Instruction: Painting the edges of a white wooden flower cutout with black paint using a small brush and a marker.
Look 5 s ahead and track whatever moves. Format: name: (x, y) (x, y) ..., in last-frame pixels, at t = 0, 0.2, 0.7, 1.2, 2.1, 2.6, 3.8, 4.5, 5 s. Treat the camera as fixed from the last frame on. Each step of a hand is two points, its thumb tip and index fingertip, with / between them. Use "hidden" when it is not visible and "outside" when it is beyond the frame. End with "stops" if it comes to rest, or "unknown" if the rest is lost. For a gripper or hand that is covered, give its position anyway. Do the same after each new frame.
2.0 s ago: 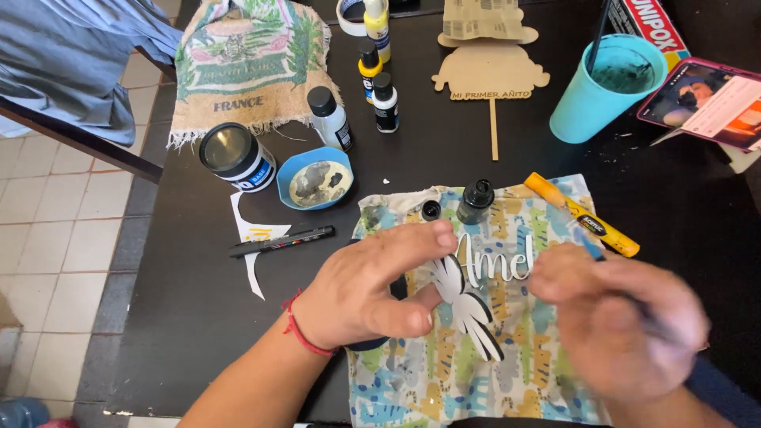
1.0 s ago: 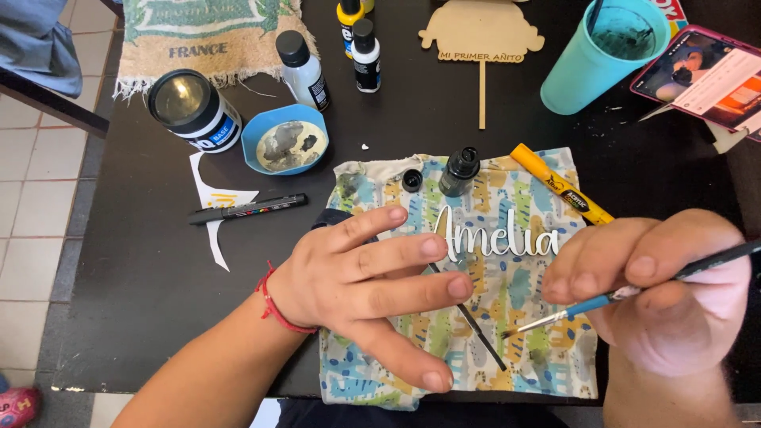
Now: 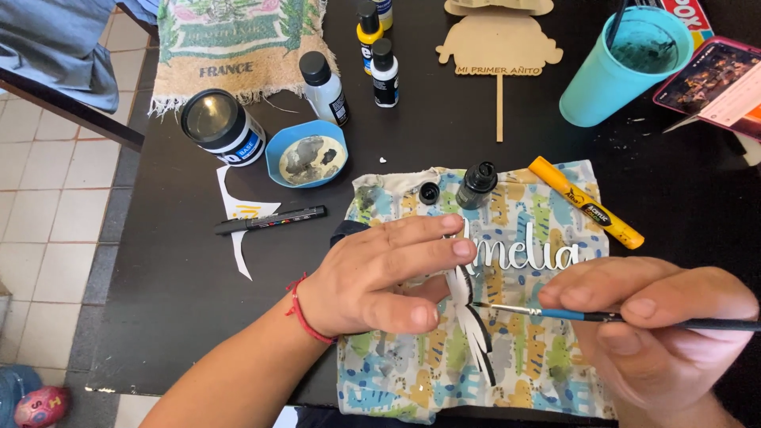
small blue and black paintbrush: (636, 319) (637, 315) (641, 304) (641, 300) (642, 306) (649, 303) (648, 306) (639, 324) (641, 334)
left hand: (438, 273)/(433, 314) (439, 270)/(438, 307) (443, 275)/(444, 298) (445, 279)/(452, 300) (447, 287)/(454, 295) (450, 290)/(459, 295) (453, 291)/(463, 296) (452, 287)/(461, 291) (452, 284)/(461, 291)
right hand: (609, 335)/(636, 312) (612, 331)/(640, 308) (613, 314)/(637, 290) (615, 306)/(641, 289) (616, 314)/(640, 294) (637, 308)/(663, 288) (622, 310)/(652, 296) (605, 336)/(641, 319) (607, 330)/(639, 325)

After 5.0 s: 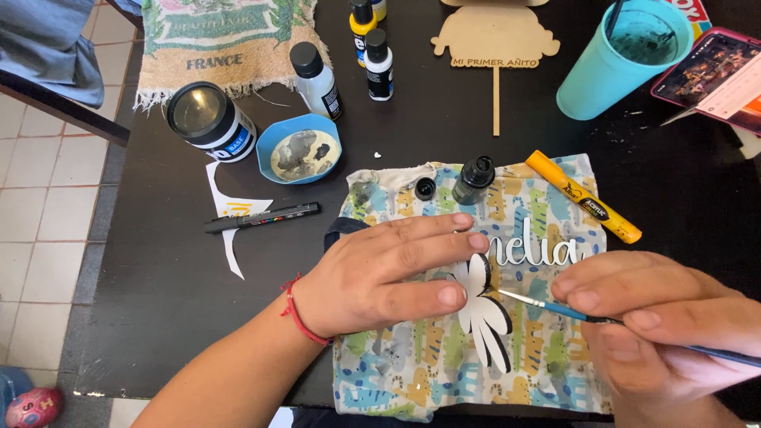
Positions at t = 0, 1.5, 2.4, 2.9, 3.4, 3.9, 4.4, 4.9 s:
left hand: (449, 281)/(459, 289) (458, 294)/(462, 296) stops
right hand: (607, 327)/(640, 322) (607, 325)/(632, 317) (618, 325)/(644, 313) (610, 328)/(641, 309) (618, 322)/(644, 309) (631, 322)/(648, 314) (626, 323)/(649, 311) (616, 322)/(650, 314)

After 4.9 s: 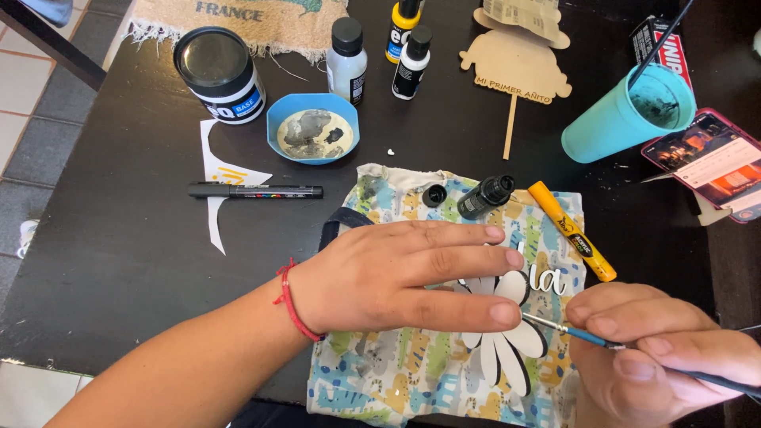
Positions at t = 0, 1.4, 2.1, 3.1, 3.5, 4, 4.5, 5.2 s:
small blue and black paintbrush: (652, 355) (695, 345) (680, 350) (682, 345) (680, 354) (678, 346) stops
left hand: (479, 299)/(506, 311) (481, 297)/(516, 329) (490, 306)/(503, 321) (489, 317)/(500, 323) stops
right hand: (626, 353)/(659, 349) (669, 351)/(687, 331) (647, 351)/(664, 337) (648, 342)/(663, 329) (649, 353)/(666, 340) (655, 346)/(676, 333) (637, 348)/(657, 336) (640, 345)/(672, 332)

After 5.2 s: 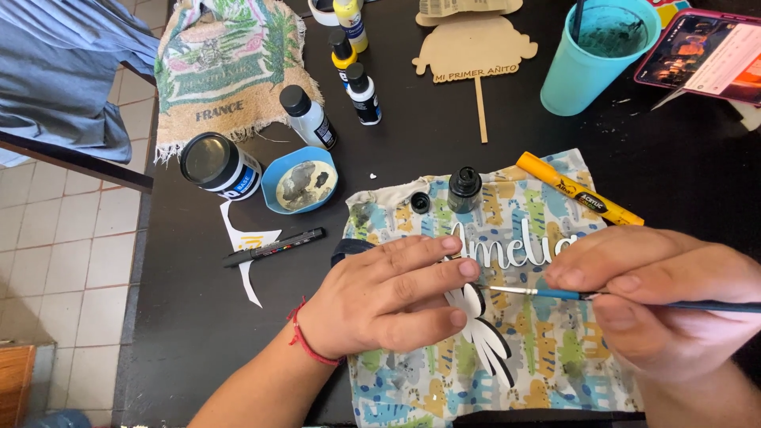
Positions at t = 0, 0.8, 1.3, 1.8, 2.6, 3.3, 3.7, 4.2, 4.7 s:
white wooden flower cutout: (470, 319) (471, 319) (474, 322) (475, 319) (474, 317) (476, 319) (475, 319) (479, 321) (484, 324)
small blue and black paintbrush: (630, 300) (629, 305) (629, 305) (644, 294) (637, 282) (632, 289) (635, 298) (657, 229) (602, 193)
left hand: (462, 311)/(457, 314) (461, 314)/(458, 316) (461, 306)/(463, 316) (465, 315)/(462, 318) (465, 311)/(462, 313) (465, 313)/(465, 314) (467, 315)/(463, 315) (469, 317)/(466, 313) (464, 318)/(471, 321)
right hand: (600, 305)/(623, 284) (596, 306)/(612, 291) (597, 311)/(613, 293) (624, 299)/(639, 279) (607, 290)/(623, 271) (599, 287)/(619, 276) (601, 304)/(620, 287) (613, 227)/(616, 207) (522, 180)/(520, 174)

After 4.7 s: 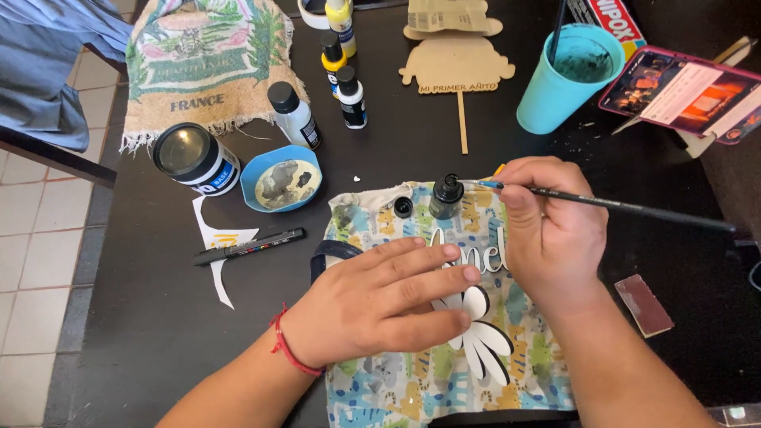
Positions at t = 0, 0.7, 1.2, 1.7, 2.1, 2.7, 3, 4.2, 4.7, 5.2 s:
white wooden flower cutout: (472, 321) (466, 314) (457, 300) (459, 300) (459, 299) (461, 304) (463, 306) stops
small blue and black paintbrush: (583, 200) (619, 192) (606, 242) (602, 241) (606, 245) (606, 245) (609, 241) (604, 247) (603, 243) (631, 231)
left hand: (452, 316)/(462, 317) (440, 303)/(458, 301) (436, 294)/(448, 284) (439, 293)/(447, 284) (438, 292)/(445, 283) (441, 296)/(451, 287) (442, 297)/(454, 291) stops
right hand: (512, 185)/(507, 180) (600, 191)/(590, 187) (576, 251)/(582, 234) (563, 251)/(571, 234) (575, 255)/(580, 239) (569, 253)/(575, 239) (576, 249)/(580, 234) (571, 253)/(573, 242) (567, 252)/(568, 240) (621, 233)/(609, 216)

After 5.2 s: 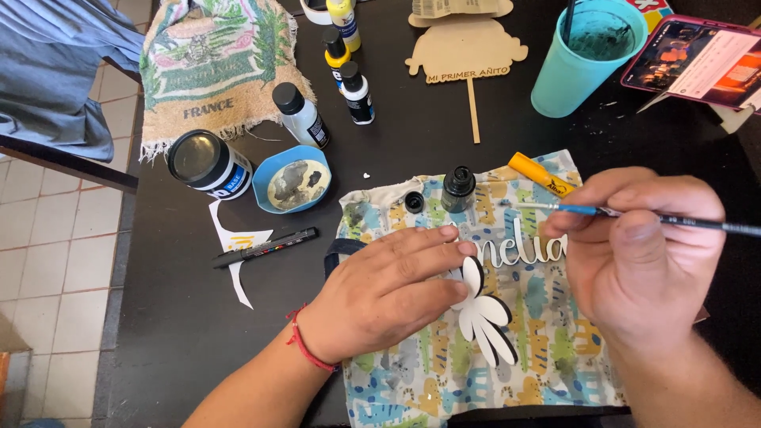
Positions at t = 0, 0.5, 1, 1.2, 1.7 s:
white wooden flower cutout: (473, 303) (446, 283) (451, 286) (442, 278) (430, 286)
small blue and black paintbrush: (648, 216) (590, 262) (600, 268) (586, 278) (561, 308)
left hand: (454, 294)/(464, 288) (424, 273)/(427, 269) (425, 273)/(437, 276) (429, 276)/(418, 273) (424, 272)/(377, 283)
right hand: (636, 220)/(624, 202) (532, 266)/(549, 239) (537, 269)/(546, 233) (530, 293)/(525, 248) (502, 312)/(511, 290)

